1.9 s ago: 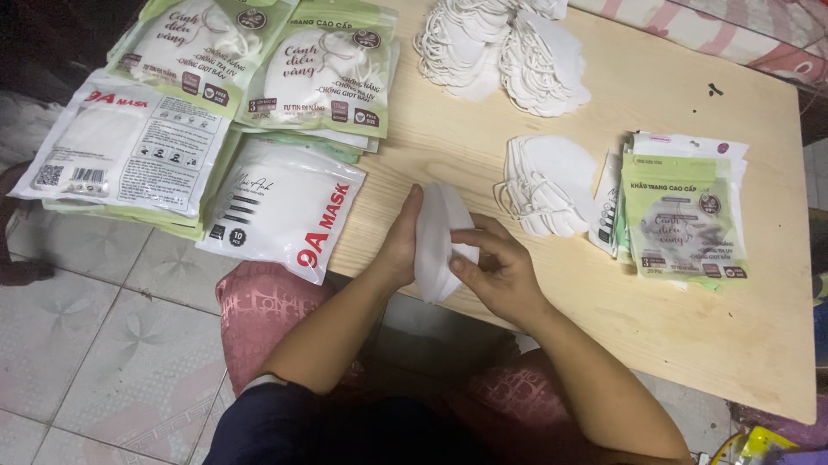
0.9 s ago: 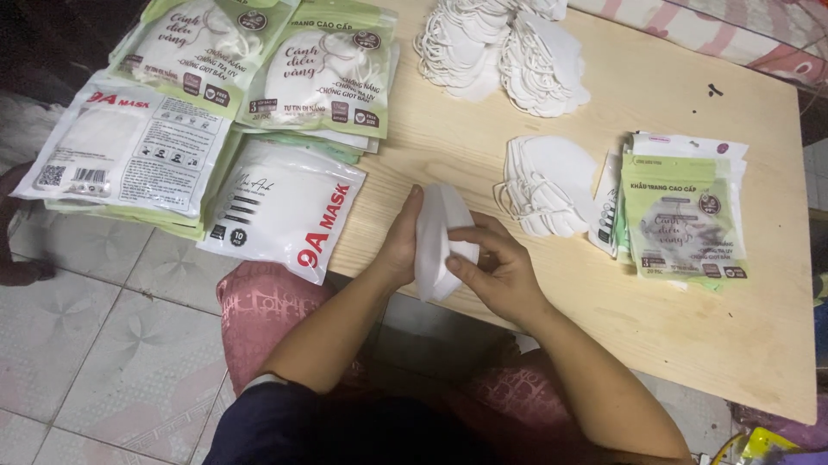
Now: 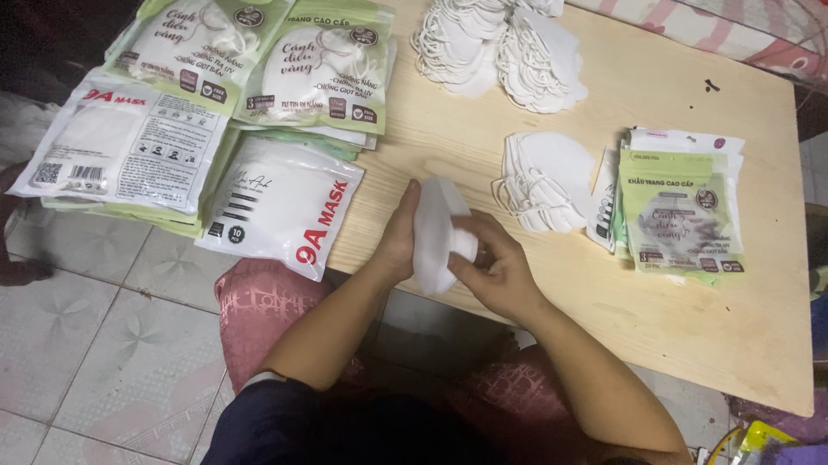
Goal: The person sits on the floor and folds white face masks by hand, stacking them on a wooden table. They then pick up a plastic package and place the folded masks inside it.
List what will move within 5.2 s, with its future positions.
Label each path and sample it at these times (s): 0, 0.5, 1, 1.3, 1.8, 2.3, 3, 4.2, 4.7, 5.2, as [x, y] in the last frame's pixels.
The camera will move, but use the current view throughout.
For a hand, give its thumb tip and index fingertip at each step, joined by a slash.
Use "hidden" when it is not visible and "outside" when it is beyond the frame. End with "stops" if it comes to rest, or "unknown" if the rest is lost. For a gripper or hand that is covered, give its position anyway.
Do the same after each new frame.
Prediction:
stack of folded white face masks: [439, 235] [448, 238] [467, 242] [494, 205] [467, 199] [463, 209] [475, 226] hidden [566, 208] [565, 211]
green plastic mask package: [679, 212] [679, 212] [679, 212] [679, 212] [679, 212] [679, 212] [686, 216] [561, 256] [432, 231] [437, 229]
left hand: [423, 180]/[447, 190] [426, 186]/[443, 192] [464, 192]/[459, 200] [452, 203]/[411, 184] [462, 238]/[456, 211] [477, 221]/[463, 225] [651, 297]/[673, 276] [490, 225]/[506, 200] [441, 216]/[434, 198] [502, 266]/[493, 232]
right hand: [449, 256]/[452, 220] [471, 244]/[466, 225] [481, 244]/[496, 190] [518, 211]/[535, 180] [488, 245]/[496, 205] [487, 222]/[489, 203] [495, 231]/[496, 211] [517, 221]/[530, 202] [584, 219]/[592, 198] [587, 223]/[596, 194]

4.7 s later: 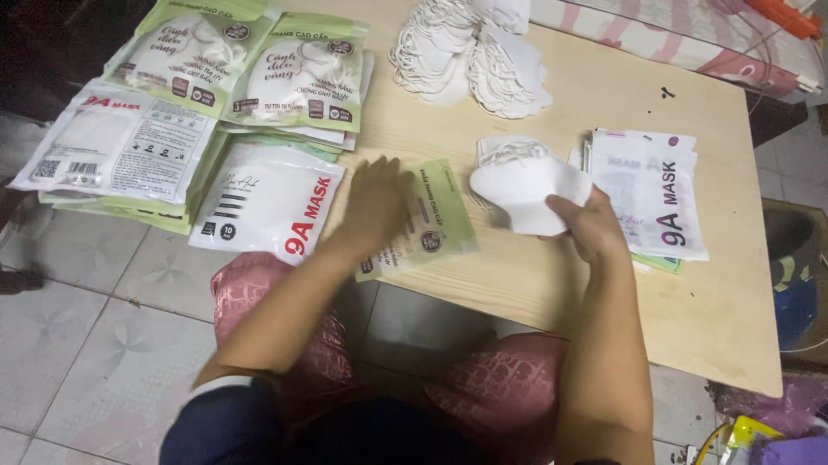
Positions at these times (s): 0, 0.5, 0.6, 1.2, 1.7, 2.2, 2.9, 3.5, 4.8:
stack of folded white face masks: [530, 191] [531, 194] [532, 193] [535, 194] [532, 196] [534, 203] [449, 289] [452, 291] [464, 219]
green plastic mask package: [411, 220] [414, 216] [412, 213] [403, 209] [409, 216] [400, 210] [401, 191] [415, 198] [410, 176]
left hand: [417, 200]/[411, 186] [474, 245]/[466, 217] [467, 258]/[464, 239] [454, 245]/[447, 212] [454, 259]/[459, 236] [441, 238]/[444, 227] [436, 219]/[437, 223] [411, 208]/[416, 187] [439, 216]/[453, 182]
right hand: [546, 199]/[554, 181] [550, 203]/[557, 178] [552, 201]/[558, 175] [552, 201]/[560, 174] [551, 204]/[556, 178] [553, 211]/[558, 178] [458, 269]/[431, 230] [461, 268]/[425, 237] [472, 219]/[472, 191]

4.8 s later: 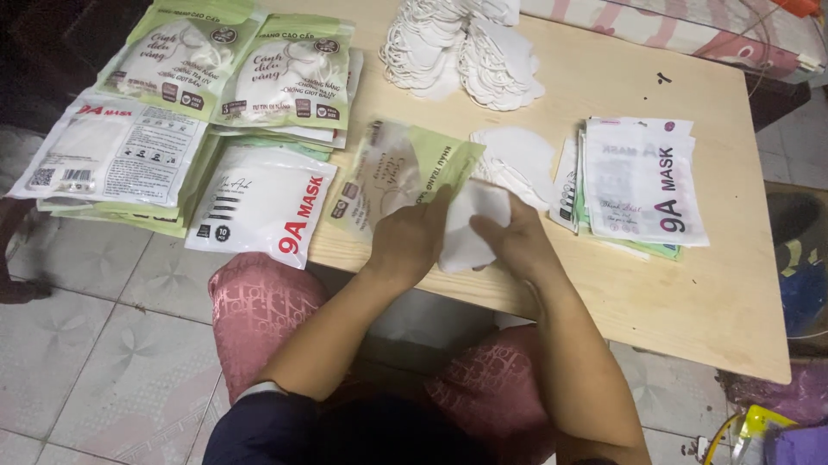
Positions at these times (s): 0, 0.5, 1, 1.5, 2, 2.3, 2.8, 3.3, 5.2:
stack of folded white face masks: [459, 222] [454, 211] [406, 213] [398, 237] [388, 265] [361, 265] [272, 250] [187, 218] [285, 308]
green plastic mask package: [404, 181] [422, 191] [414, 210] [371, 207] [393, 248] [366, 246] [278, 237] [193, 205] [287, 301]
left hand: [434, 221]/[447, 186] [449, 223]/[454, 196] [479, 257]/[478, 232] [400, 265]/[419, 210] [384, 200]/[390, 204] [359, 190]/[364, 192] [277, 264]/[284, 257] [217, 288]/[206, 275] [533, 299]/[538, 292]
right hand: [468, 223]/[467, 194] [469, 239]/[467, 197] [466, 221]/[457, 209] [489, 195]/[492, 178] [469, 214]/[466, 198] [418, 238]/[420, 216] [341, 222]/[349, 209] [264, 190]/[291, 181] unknown

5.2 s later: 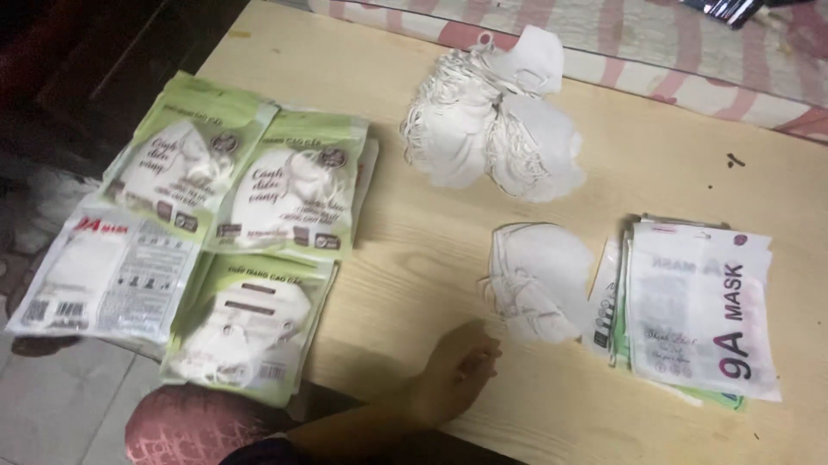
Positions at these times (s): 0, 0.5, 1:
left hand: [488, 360]/[493, 355] [449, 353]/[460, 336] [458, 258]/[464, 252]

